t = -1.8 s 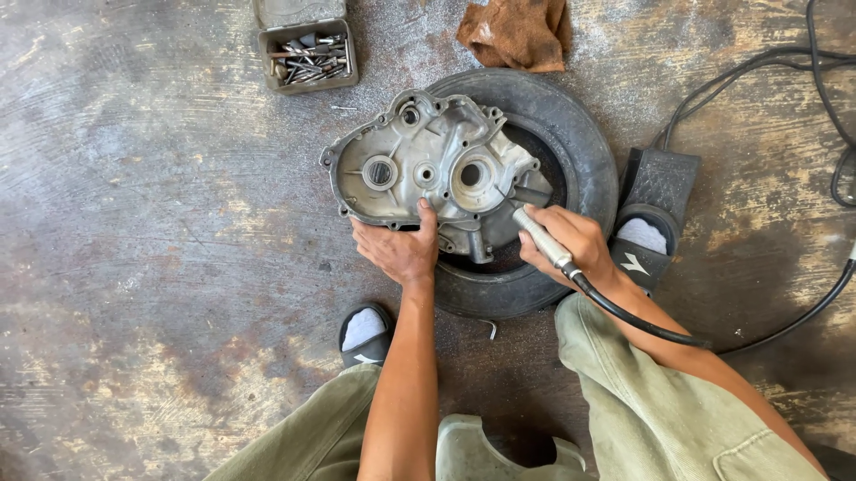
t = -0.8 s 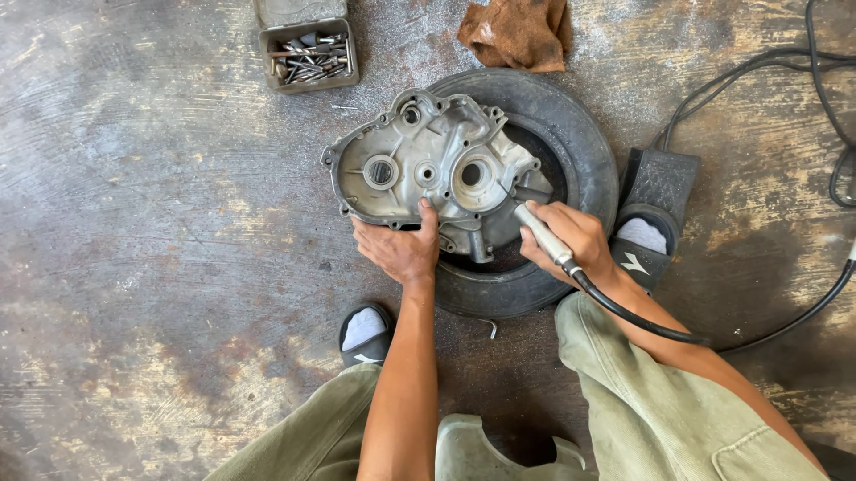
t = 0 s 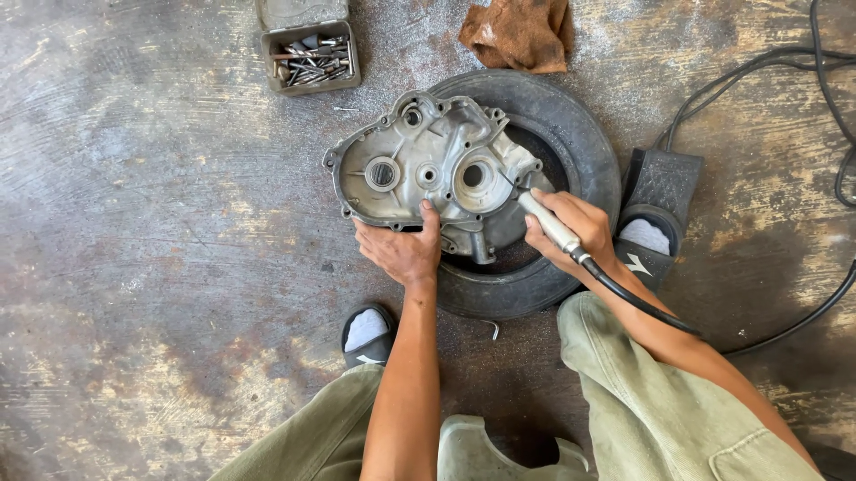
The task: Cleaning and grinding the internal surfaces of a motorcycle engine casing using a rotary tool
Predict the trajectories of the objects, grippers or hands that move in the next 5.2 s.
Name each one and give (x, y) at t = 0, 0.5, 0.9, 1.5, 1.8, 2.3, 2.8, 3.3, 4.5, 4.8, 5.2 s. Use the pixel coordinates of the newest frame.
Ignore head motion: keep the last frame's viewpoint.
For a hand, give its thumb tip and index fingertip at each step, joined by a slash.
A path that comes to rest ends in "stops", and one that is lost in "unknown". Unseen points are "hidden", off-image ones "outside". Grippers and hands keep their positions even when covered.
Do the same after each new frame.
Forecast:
silver rotary tool handpiece with black flexible shaft: (550, 222) (550, 209) (550, 211) (559, 204) (559, 204) (565, 210) (560, 206) (564, 205) (552, 195) (549, 199) (549, 202)
right hand: (529, 218)/(535, 201) (525, 202)/(531, 184) (527, 204)/(532, 186) (536, 196)/(536, 177) (534, 195)/(535, 178) (539, 202)/(542, 184) (536, 197)/(537, 180) (541, 196)/(541, 179) (526, 190)/(525, 174) (524, 194)/(524, 176) (524, 198)/(522, 179)

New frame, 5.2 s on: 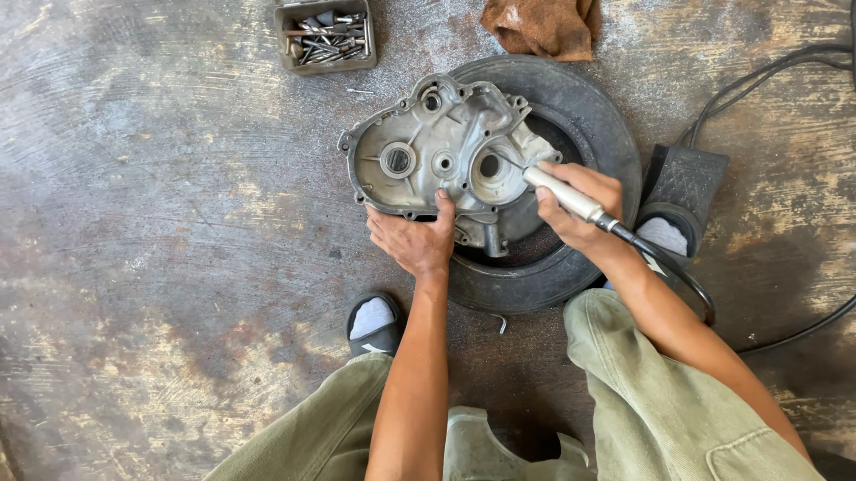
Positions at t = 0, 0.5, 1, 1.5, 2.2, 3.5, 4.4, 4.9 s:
silver rotary tool handpiece with black flexible shaft: (564, 194) (556, 199) (552, 206) (551, 208) (559, 224) stops
right hand: (539, 189)/(538, 170) (529, 194)/(531, 176) (528, 204)/(525, 184) (529, 207)/(526, 186) (533, 223)/(532, 202) (538, 223)/(537, 205) (535, 227)/(530, 205) (533, 230)/(530, 208)

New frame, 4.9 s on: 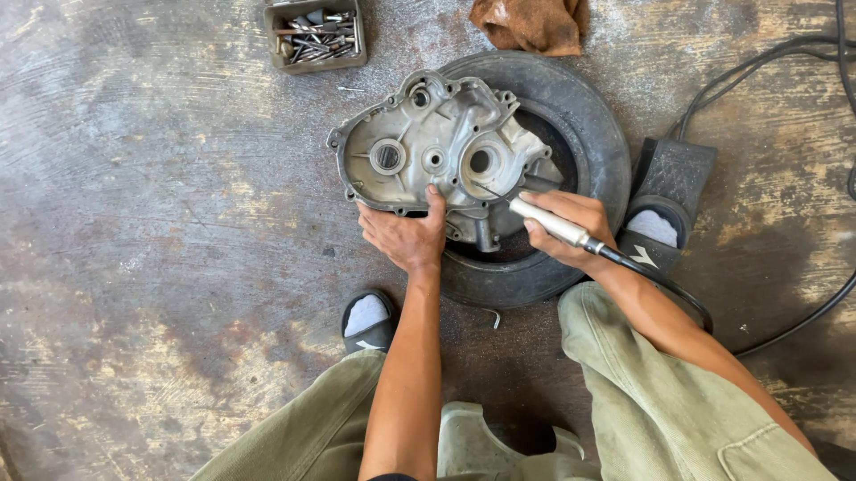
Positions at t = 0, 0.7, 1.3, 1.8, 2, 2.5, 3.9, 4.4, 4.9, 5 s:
silver rotary tool handpiece with black flexible shaft: (550, 220) (560, 220) (565, 219) (577, 222) (573, 224) (564, 228) (557, 228) (556, 229) (550, 233) (548, 234)
right hand: (525, 220)/(522, 198) (536, 217)/(535, 198) (539, 214)/(543, 199) (553, 215)/(554, 198) (548, 217)/(549, 200) (542, 224)/(542, 203) (534, 225)/(538, 207) (534, 225)/(536, 209) (527, 228)/(529, 210) (526, 227)/(526, 209)

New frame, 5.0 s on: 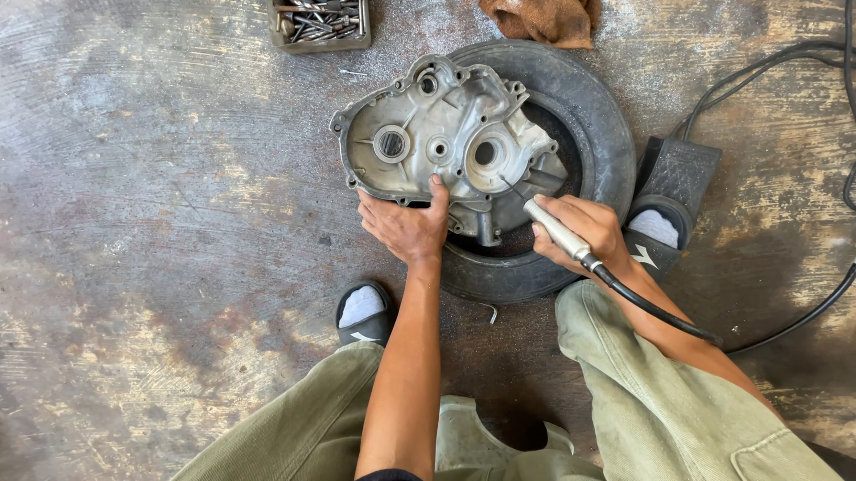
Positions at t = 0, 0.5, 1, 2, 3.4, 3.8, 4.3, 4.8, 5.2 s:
silver rotary tool handpiece with black flexible shaft: (558, 230) (552, 234) (564, 235) (551, 233) (535, 235) stops
right hand: (536, 222)/(536, 203) (531, 228)/(531, 205) (544, 227)/(542, 206) (530, 227)/(532, 205) (520, 228)/(522, 206) stops

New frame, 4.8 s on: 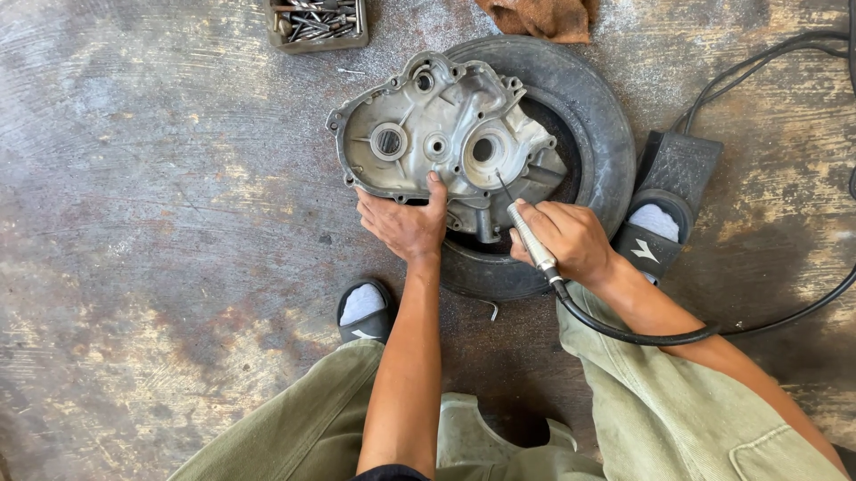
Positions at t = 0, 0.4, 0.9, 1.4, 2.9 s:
silver rotary tool handpiece with black flexible shaft: (532, 237) (531, 236) (531, 236) (532, 232) (602, 211)
right hand: (518, 229)/(518, 205) (518, 228)/(515, 204) (516, 228)/(513, 204) (517, 222)/(517, 202) (577, 198)/(579, 175)

